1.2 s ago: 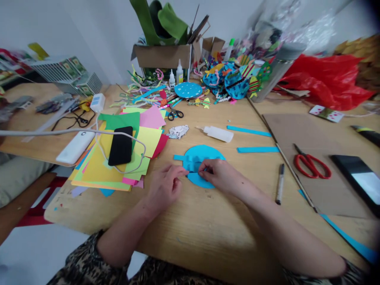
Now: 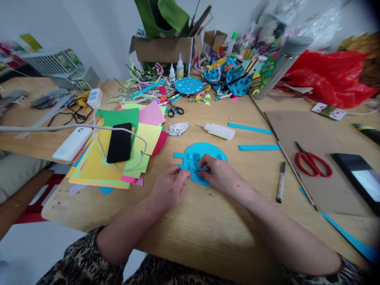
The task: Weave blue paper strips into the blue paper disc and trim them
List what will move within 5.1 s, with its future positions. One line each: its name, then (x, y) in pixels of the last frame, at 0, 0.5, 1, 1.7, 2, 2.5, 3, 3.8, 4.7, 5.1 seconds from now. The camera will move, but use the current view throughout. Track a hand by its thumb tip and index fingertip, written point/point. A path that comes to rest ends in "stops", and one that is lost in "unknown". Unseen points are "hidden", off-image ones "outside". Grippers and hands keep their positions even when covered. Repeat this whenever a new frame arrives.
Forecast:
left hand: (181, 181)/(191, 177) (182, 183)/(191, 182) (185, 184)/(192, 182) (198, 178)/(196, 177) (197, 178)/(197, 172) (196, 181)/(200, 175) (198, 178)/(199, 174) (194, 177)/(194, 180) (209, 198)/(204, 176) (209, 198)/(205, 176)
right hand: (201, 173)/(200, 169) (201, 169)/(202, 169) (203, 171)/(205, 167) (207, 173)/(204, 169) (208, 171)/(203, 168) (207, 171)/(202, 168) (207, 170)/(203, 168) (212, 174)/(209, 170) (211, 172)/(210, 174) (211, 172)/(210, 174)

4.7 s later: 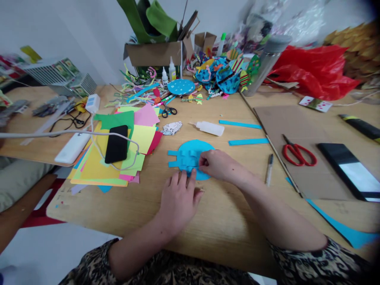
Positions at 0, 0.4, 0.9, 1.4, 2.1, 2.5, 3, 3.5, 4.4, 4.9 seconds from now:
left hand: (200, 191)/(196, 171) (200, 191)/(197, 171) (200, 190)/(195, 170) (200, 190)/(194, 171) (200, 190)/(194, 172) (199, 190)/(194, 172) (200, 190)/(194, 173) (201, 192)/(195, 173) (211, 191)/(202, 180) (212, 190)/(202, 179)
right hand: (203, 166)/(201, 169) (202, 167)/(201, 169) (203, 167)/(201, 170) (204, 167)/(201, 170) (205, 167)/(202, 170) (205, 166)/(202, 170) (206, 168)/(204, 167) (214, 170)/(210, 168) (213, 168)/(213, 164) (213, 167)/(213, 164)

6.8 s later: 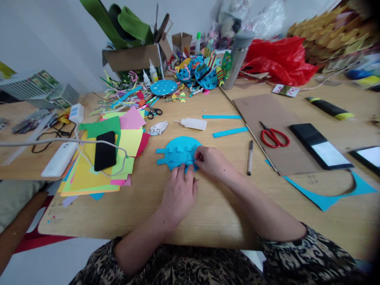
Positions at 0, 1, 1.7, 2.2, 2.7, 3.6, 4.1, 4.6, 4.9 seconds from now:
left hand: (196, 180)/(192, 168) (200, 178)/(192, 165) (197, 178)/(193, 166) (199, 178)/(193, 167) (197, 178)/(193, 170) (195, 166)/(193, 167) (195, 168)/(193, 169) (198, 176)/(201, 164) (197, 177)/(202, 163)
right hand: (198, 161)/(195, 160) (199, 161)/(195, 160) (199, 160)/(199, 158) (200, 161)/(199, 159) (203, 163)/(201, 159) (203, 162)/(202, 159) (205, 161)/(205, 160) stops

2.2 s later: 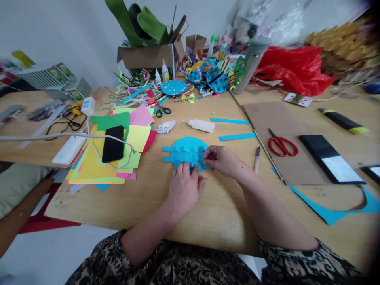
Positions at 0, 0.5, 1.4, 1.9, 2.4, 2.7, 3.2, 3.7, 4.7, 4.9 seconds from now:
left hand: (204, 179)/(198, 168) (201, 179)/(198, 171) (201, 167)/(198, 168) (200, 169)/(198, 170) (202, 177)/(207, 165) (202, 178)/(207, 164) (202, 178)/(205, 166) (199, 177)/(201, 177) (200, 179)/(204, 168) (202, 180)/(206, 165)
right hand: (205, 162)/(205, 160) (209, 165)/(207, 161) (208, 164)/(208, 160) (211, 163)/(211, 161) (211, 164)/(212, 160) (211, 163)/(211, 160) (210, 163)/(210, 161) (208, 166)/(211, 169) (211, 167)/(214, 173) (210, 166)/(213, 172)

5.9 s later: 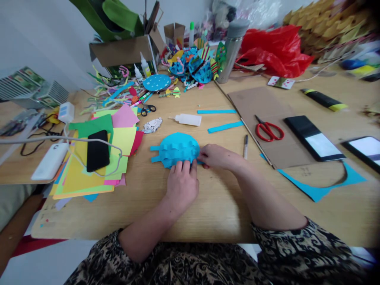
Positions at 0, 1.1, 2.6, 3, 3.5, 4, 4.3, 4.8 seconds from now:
left hand: (194, 177)/(196, 160) (195, 178)/(195, 160) (176, 171)/(181, 145) (156, 174)/(160, 155) (157, 176)/(165, 165) (159, 176)/(166, 165) (160, 177)/(167, 166) (161, 177)/(167, 161)
right hand: (200, 160)/(204, 167) (198, 158)/(205, 167) (203, 154)/(207, 161) (203, 175)/(196, 167) (202, 174)/(195, 161) (200, 173)/(194, 162) (201, 174)/(194, 162) (203, 172)/(197, 159)

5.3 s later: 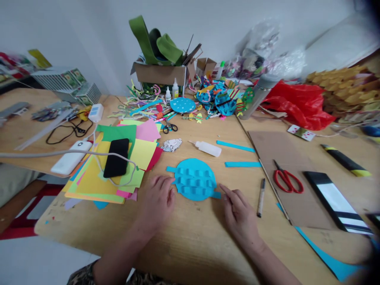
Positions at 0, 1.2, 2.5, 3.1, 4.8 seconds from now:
blue paper disc: (195, 179) (195, 179) (196, 180) (196, 187) (195, 199)
blue paper strip: (193, 186) (189, 186) (192, 188) (188, 192) (197, 197)
left hand: (171, 189)/(176, 181) (170, 194)/(179, 178) (174, 205)/(177, 184) (163, 186)/(163, 178) (182, 168)/(180, 159)
right hand: (226, 198)/(219, 186) (200, 194)/(194, 182) (198, 159)/(191, 149) (217, 178)/(212, 167) (231, 143)/(227, 142)

